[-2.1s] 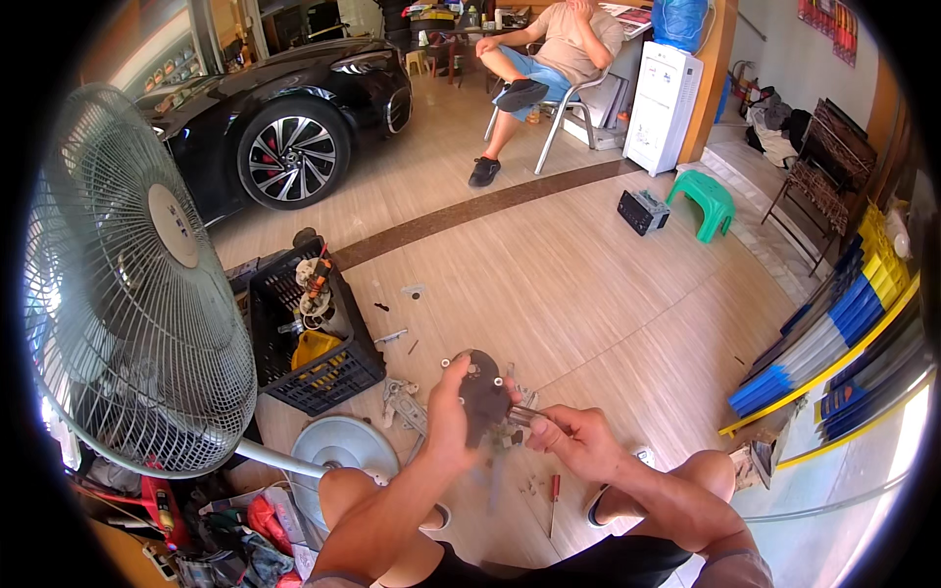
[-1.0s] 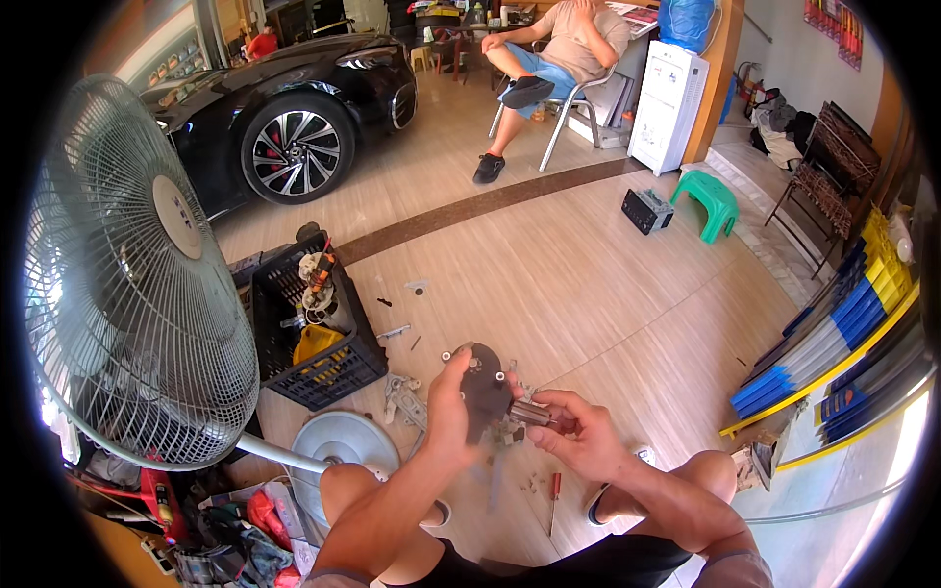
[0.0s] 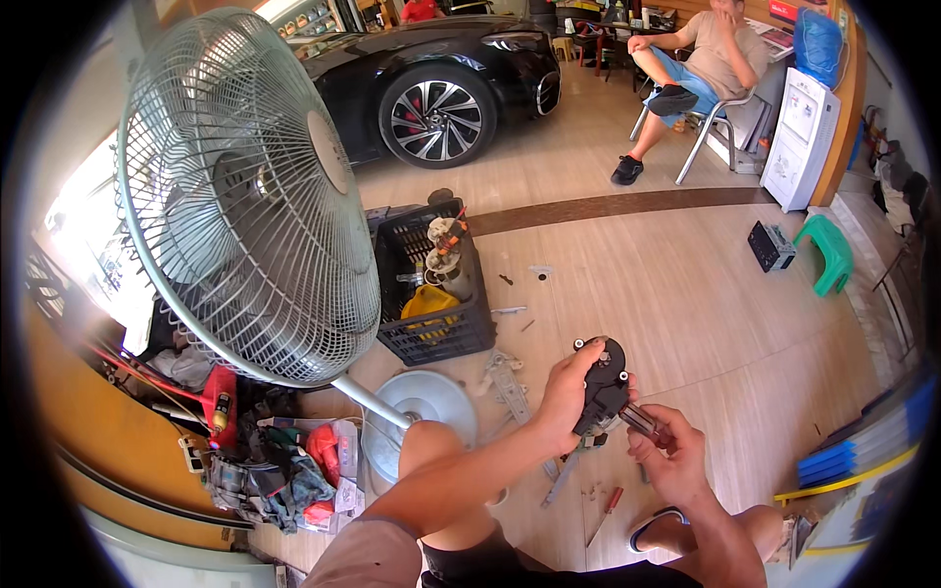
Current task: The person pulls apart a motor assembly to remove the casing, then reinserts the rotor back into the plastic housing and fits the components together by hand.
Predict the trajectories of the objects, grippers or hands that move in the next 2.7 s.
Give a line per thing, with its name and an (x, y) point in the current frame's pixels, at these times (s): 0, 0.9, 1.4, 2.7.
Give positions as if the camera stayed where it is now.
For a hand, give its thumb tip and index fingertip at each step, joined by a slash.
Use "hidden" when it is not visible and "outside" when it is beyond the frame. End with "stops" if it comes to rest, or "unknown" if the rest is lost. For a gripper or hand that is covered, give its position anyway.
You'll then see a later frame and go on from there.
left hand: (596, 341)/(617, 361) (599, 342)/(620, 363) (598, 340)/(619, 362) (565, 326)/(627, 353)

